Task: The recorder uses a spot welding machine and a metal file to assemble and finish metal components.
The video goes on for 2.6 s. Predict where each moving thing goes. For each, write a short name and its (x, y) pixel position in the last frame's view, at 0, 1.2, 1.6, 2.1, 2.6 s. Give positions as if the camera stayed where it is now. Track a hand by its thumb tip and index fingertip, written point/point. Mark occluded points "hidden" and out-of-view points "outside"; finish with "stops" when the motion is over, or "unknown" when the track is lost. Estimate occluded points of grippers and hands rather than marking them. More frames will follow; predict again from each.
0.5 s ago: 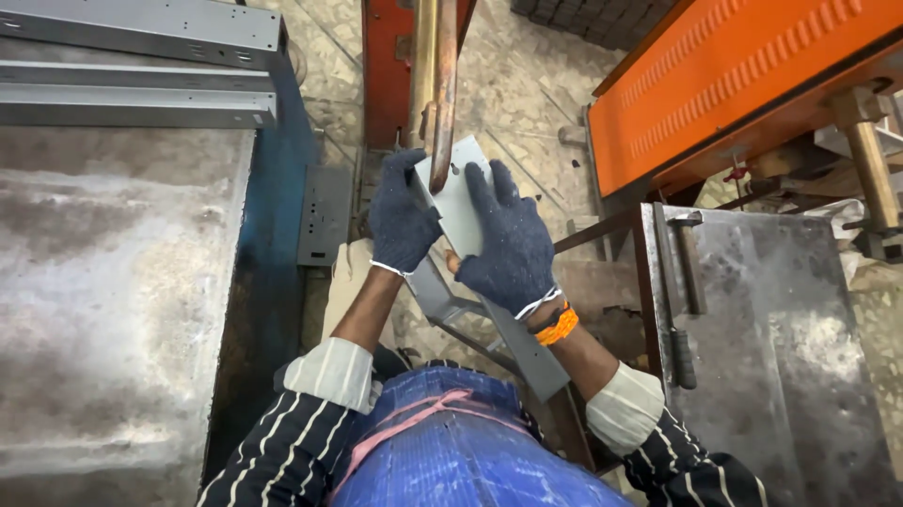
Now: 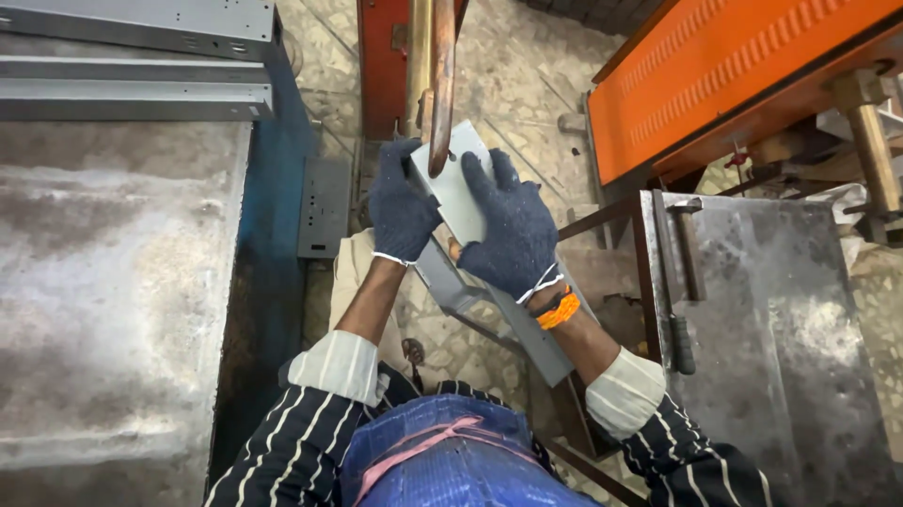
gray sheet metal frame assembly: (491, 253) (492, 257) (505, 249) (526, 235) (526, 234)
left hand: (450, 183)/(415, 145) (445, 187)/(407, 153) (446, 214)/(416, 151) (463, 229)/(414, 178) (463, 232)/(414, 182)
right hand: (456, 247)/(470, 157) (453, 250)/(462, 163) (464, 249)/(466, 159) (506, 252)/(466, 176) (496, 255)/(464, 176)

